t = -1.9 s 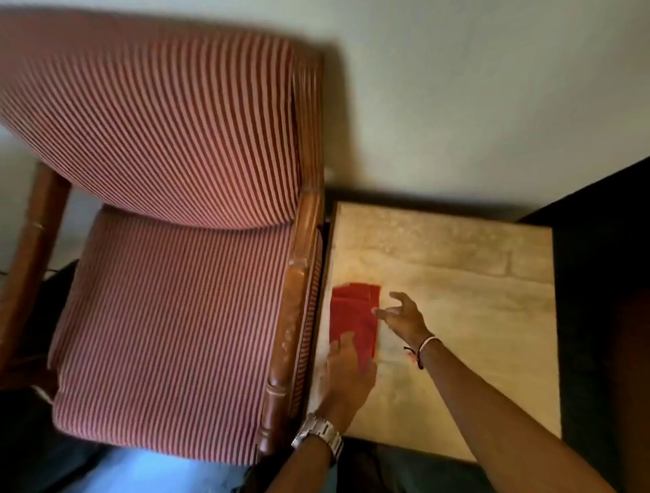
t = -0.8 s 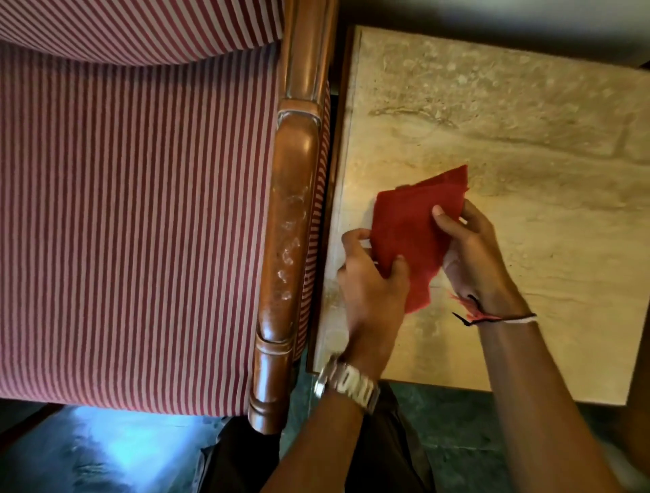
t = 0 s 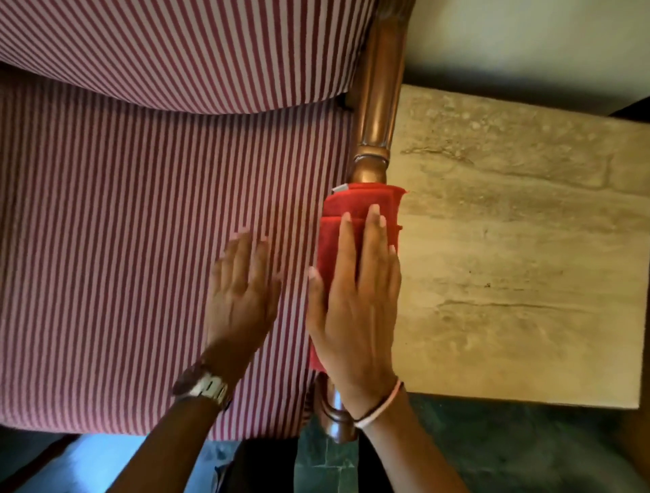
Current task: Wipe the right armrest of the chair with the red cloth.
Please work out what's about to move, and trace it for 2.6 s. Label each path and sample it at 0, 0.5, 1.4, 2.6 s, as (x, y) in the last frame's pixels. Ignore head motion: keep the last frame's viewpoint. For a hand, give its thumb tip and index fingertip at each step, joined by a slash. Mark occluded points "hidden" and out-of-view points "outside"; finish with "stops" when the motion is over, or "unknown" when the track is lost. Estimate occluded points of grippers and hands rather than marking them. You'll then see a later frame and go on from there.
folded red cloth: (356, 272) (369, 145) (352, 284) (353, 304)
right hand: (321, 266)/(357, 219) (353, 132)/(387, 77) (330, 283)/(353, 229) (326, 289)/(353, 243)

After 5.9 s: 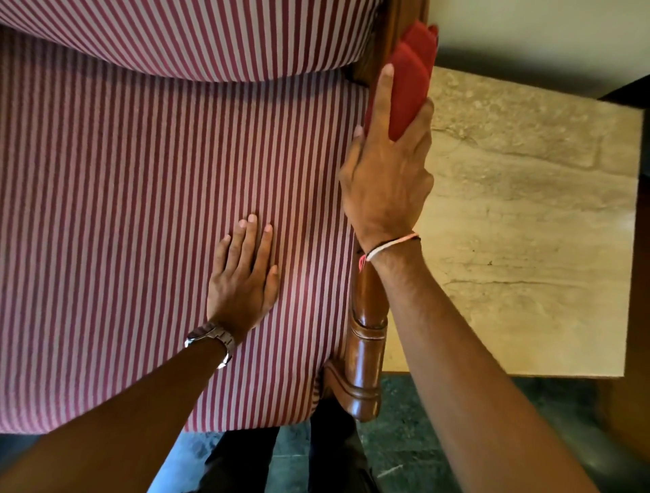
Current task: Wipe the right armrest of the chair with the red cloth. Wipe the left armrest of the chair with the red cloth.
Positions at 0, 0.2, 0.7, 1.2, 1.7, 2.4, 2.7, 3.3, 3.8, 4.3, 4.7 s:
folded red cloth: hidden (393, 122) (393, 138) (331, 131) outside outside outside outside outside outside outside
left hand: (269, 263)/(260, 227) (272, 263)/(262, 226) (330, 155)/(341, 168) (290, 123)/(273, 98) outside outside outside outside outside outside outside

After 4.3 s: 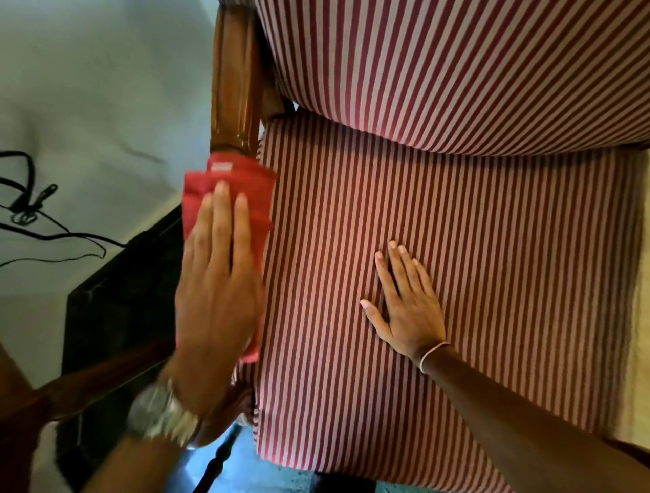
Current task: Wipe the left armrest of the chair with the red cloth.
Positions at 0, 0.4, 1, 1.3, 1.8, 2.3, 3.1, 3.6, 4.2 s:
folded red cloth: (223, 254) (237, 149) (233, 173) (230, 224) (221, 298) (222, 281) (239, 118) (226, 279) (226, 254)
left hand: (260, 250)/(235, 204) (262, 148)/(250, 91) (258, 172)/(244, 118) (260, 210)/(246, 155) (251, 293)/(234, 243) (247, 282)/(231, 232) (260, 116)/(236, 54) (247, 275)/(227, 223) (175, 296)/(171, 278)
right hand: (367, 297)/(386, 254) (366, 296)/(384, 254) (366, 297)/(384, 254) (365, 298)/(384, 255) (365, 298)/(385, 256) (364, 297)/(384, 254) (360, 301)/(384, 257) (360, 302)/(384, 257) (241, 250)/(245, 239)

